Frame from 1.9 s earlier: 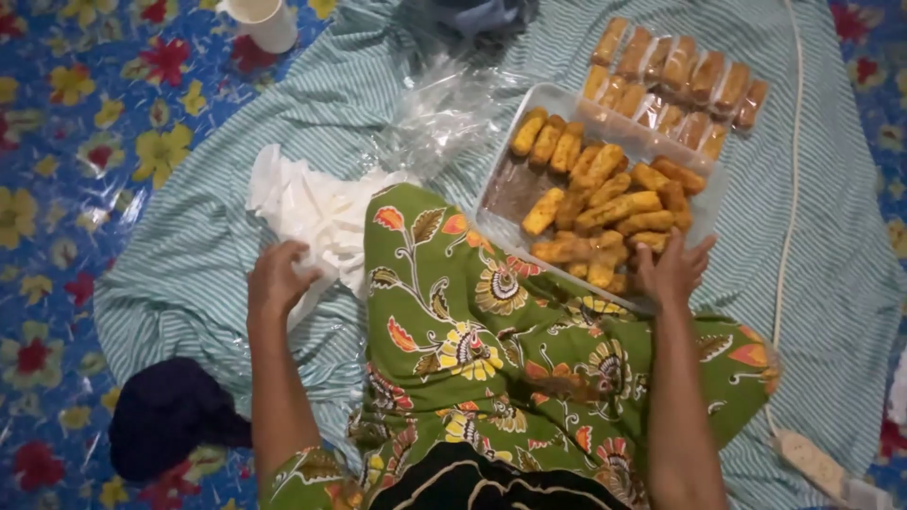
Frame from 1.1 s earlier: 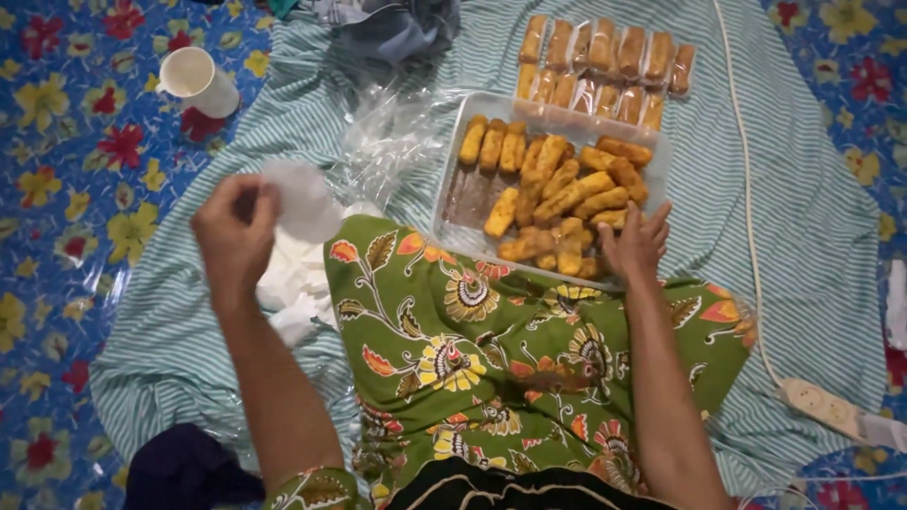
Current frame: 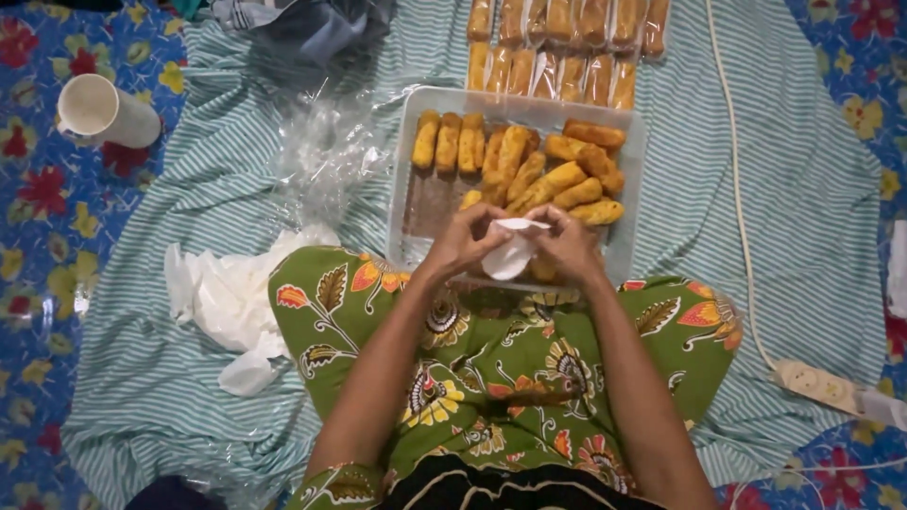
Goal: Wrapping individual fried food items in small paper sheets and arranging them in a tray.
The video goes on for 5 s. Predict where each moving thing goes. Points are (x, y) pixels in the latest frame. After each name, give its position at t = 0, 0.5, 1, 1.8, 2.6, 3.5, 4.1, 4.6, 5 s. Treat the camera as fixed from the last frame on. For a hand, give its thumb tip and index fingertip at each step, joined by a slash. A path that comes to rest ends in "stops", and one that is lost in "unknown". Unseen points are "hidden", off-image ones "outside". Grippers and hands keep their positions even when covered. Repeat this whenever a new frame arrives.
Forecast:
white oval paper liner: (512, 248) (524, 225) (526, 237) (467, 170) (522, 227) (448, 194) (436, 192) (451, 187) (460, 185)
left hand: (510, 238)/(508, 219) (498, 236)/(499, 219) (497, 242)/(499, 224) (445, 194)/(433, 178) (519, 229)/(512, 207) (423, 180)/(434, 178) (407, 177)/(421, 175) (426, 171)/(436, 169) (438, 169)/(449, 167)
right hand: (520, 236)/(524, 218) (549, 211)/(556, 203) (552, 214)/(557, 207) (566, 209)/(575, 197) (514, 232)/(525, 226) (575, 210)/(582, 202) (598, 182)/(607, 150) (574, 182)/(595, 149) (583, 177)/(604, 151)

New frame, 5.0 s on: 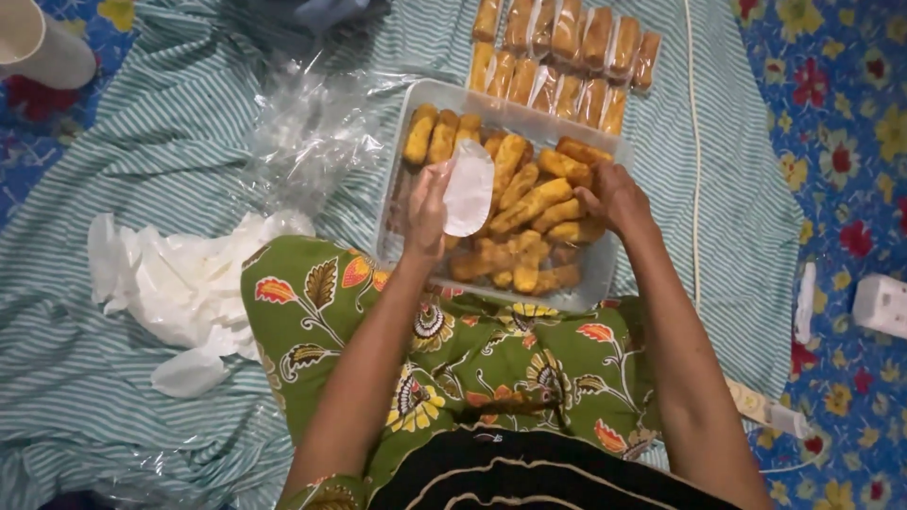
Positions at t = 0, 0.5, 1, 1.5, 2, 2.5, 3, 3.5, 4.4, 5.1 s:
white oval paper liner: (468, 188) (472, 189) (474, 187) (486, 189) (485, 201) (492, 193) (516, 230) (522, 230) (529, 229) (537, 240)
golden fried roll: (597, 184) (597, 184) (612, 166) (499, 210) (496, 206) (496, 206) (503, 227) (511, 230) (513, 230) (514, 239)
left hand: (448, 168)/(458, 168) (453, 172)/(463, 169) (455, 169)/(463, 167) (473, 182)/(475, 170) (474, 188)/(482, 177) (489, 202)/(487, 182) (507, 220)/(505, 199) (525, 235)/(517, 205) (507, 262)/(518, 220) (508, 263)/(517, 233)
right hand: (572, 193)/(593, 169) (575, 193)/(588, 168) (607, 162)/(626, 147) (495, 216)/(514, 210) (482, 215)/(504, 200) (489, 213)/(509, 195) (533, 240)/(537, 212) (523, 254)/(528, 221) (523, 248)/(535, 218) (525, 250)/(536, 220)

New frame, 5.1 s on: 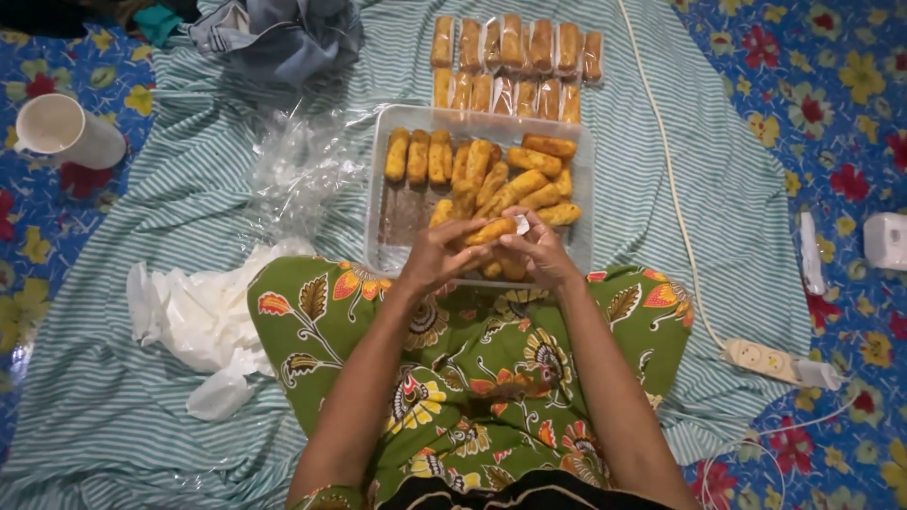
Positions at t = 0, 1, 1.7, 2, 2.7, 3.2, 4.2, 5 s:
white oval paper liner: (507, 228) (448, 174) (459, 183) (460, 185) (492, 219) (494, 232) (494, 231) (467, 219)
golden fried roll: (489, 232) (433, 181) (445, 191) (445, 193) (475, 222) (482, 235) (490, 238) (460, 227)
small clear plastic bag: hidden (527, 255) (526, 254) (523, 255) (530, 245) (533, 240) (536, 234) (550, 176)
left hand: (483, 253)/(485, 223) (441, 197)/(424, 173) (449, 209)/(434, 186) (451, 208)/(436, 185) (470, 243)/(467, 215) (475, 253)/(479, 227) (483, 255)/(490, 234) (472, 237)/(465, 212)
right hand: (500, 241)/(506, 213) (487, 268)/(474, 242) (494, 251)/(503, 249) (506, 254)/(512, 250) (524, 243)/(516, 230) (519, 240)/(517, 231) (515, 244)/(505, 222) (471, 243)/(453, 222)

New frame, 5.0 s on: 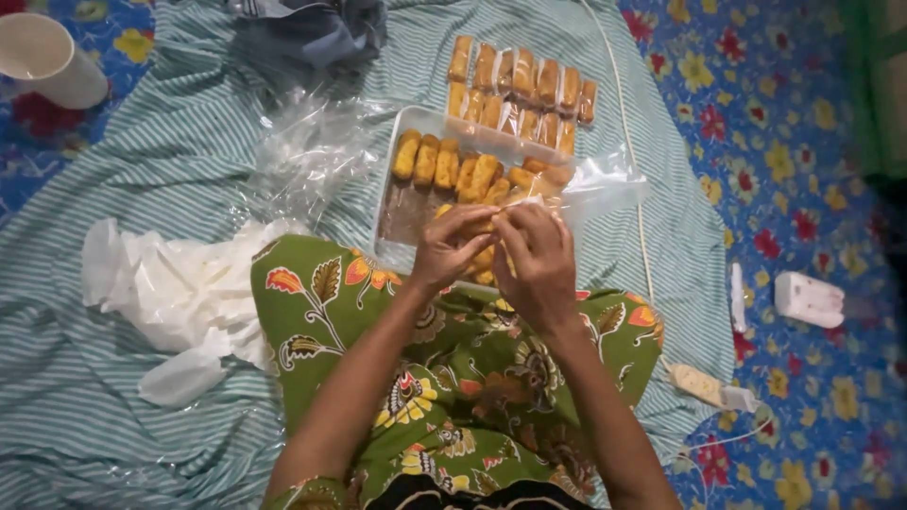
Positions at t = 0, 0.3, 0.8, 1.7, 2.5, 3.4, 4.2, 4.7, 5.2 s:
white oval paper liner: (496, 220) (507, 219) (517, 224) (522, 232) (529, 213) (530, 213) (514, 203) (507, 193) (517, 211)
golden fried roll: (489, 227) (502, 229) (510, 232) (520, 239) (529, 226) (522, 232) (519, 214) (508, 199) (519, 222)
small clear plastic bag: (584, 191) (576, 195) (568, 208) (559, 223) (555, 214) (550, 211) (524, 208) (512, 199) (519, 219)
left hand: (497, 237)/(497, 213) (493, 246)/(492, 219) (504, 249)/(502, 225) (510, 265)/(509, 230) (502, 244)/(508, 227) (504, 250)/(502, 242) (489, 236)/(483, 235) (479, 226)/(468, 243) (491, 242)/(475, 256)
right hand: (499, 242)/(492, 219) (573, 278)/(589, 276) (592, 213)/(571, 189) (548, 218)/(542, 209) (519, 226)/(509, 217) (549, 212)/(540, 188) (494, 227)/(488, 212) (495, 231)/(487, 223) (525, 210)/(506, 202)

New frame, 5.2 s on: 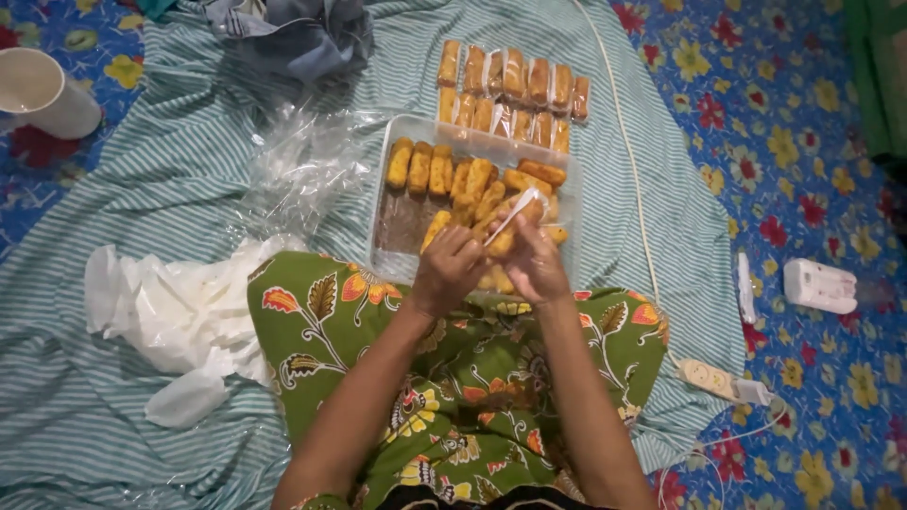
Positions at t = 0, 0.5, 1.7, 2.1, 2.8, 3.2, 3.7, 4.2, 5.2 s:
white oval paper liner: (513, 215) (504, 220) (507, 253) (501, 246) (489, 234) (482, 231) (487, 235) (487, 248) (486, 246)
golden fried roll: (516, 227) (509, 230) (506, 260) (499, 255) (488, 245) (480, 243) (485, 246) (483, 259) (483, 257)
small clear plastic bag: (516, 224) (508, 230) (508, 262) (501, 255) (490, 244) (486, 242) (495, 245) (487, 257) (485, 254)
left hand: (488, 248)/(473, 263) (479, 249)/(464, 273) (496, 247)/(496, 235) (483, 233)/(485, 230) (467, 216)/(465, 225) (456, 211)/(453, 222) (464, 216)/(460, 231) (470, 227)/(469, 237) (464, 229)/(460, 220)
right hand: (521, 214)/(502, 207) (497, 229)/(490, 221) (496, 271)/(486, 253) (500, 265)/(490, 237) (515, 230)/(518, 245) (507, 249)/(514, 239) (551, 231)/(558, 220) (505, 247)/(508, 253) (502, 243)/(514, 251)

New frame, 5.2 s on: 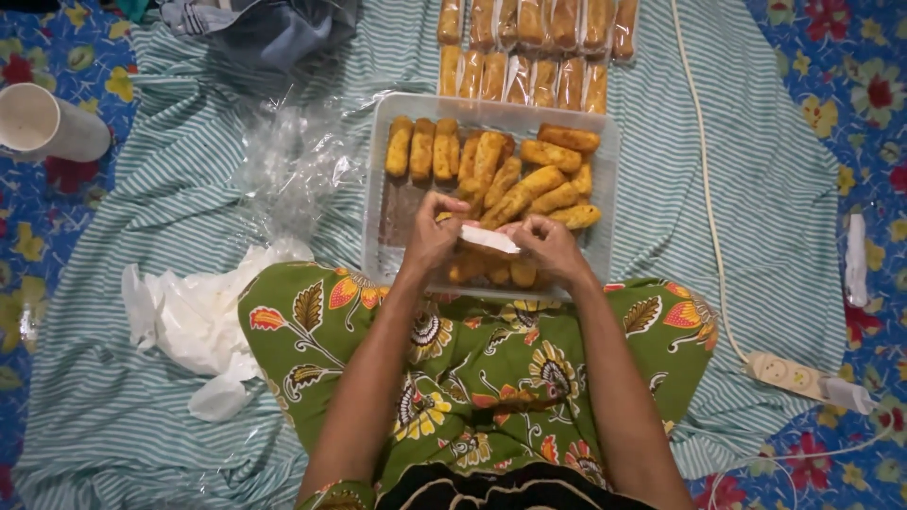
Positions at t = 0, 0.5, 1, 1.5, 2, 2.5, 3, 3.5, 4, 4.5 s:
white oval paper liner: (490, 238) (496, 233) (495, 252) (466, 244) (470, 233) (485, 234) (491, 239) (546, 204) (572, 197) (571, 197)
golden fried roll: (488, 251) (494, 245) (497, 265) (482, 250) (487, 241) (500, 244) (503, 239) (558, 211) (580, 204) (578, 205)
small clear plastic bag: (490, 248) (497, 245) (500, 265) (489, 255) (496, 247) (498, 244) (501, 239) (552, 212) (573, 205) (572, 206)
left hand: (465, 220)/(459, 211) (485, 264)/(488, 204) (499, 291)/(502, 250) (487, 263)/(478, 229) (485, 257)/(478, 225) (500, 256)/(490, 222) (486, 224)/(470, 198) (481, 215)/(468, 210) (475, 214)/(468, 215) (487, 222)/(481, 224)
right hand: (508, 234)/(523, 242) (517, 231)/(531, 242) (510, 248)/(518, 250) (504, 248)/(515, 271) (533, 216)/(529, 212) (496, 277)/(502, 228) (477, 280)/(492, 233) (550, 214)/(546, 205) (576, 213)/(571, 194) (564, 235)/(569, 196)

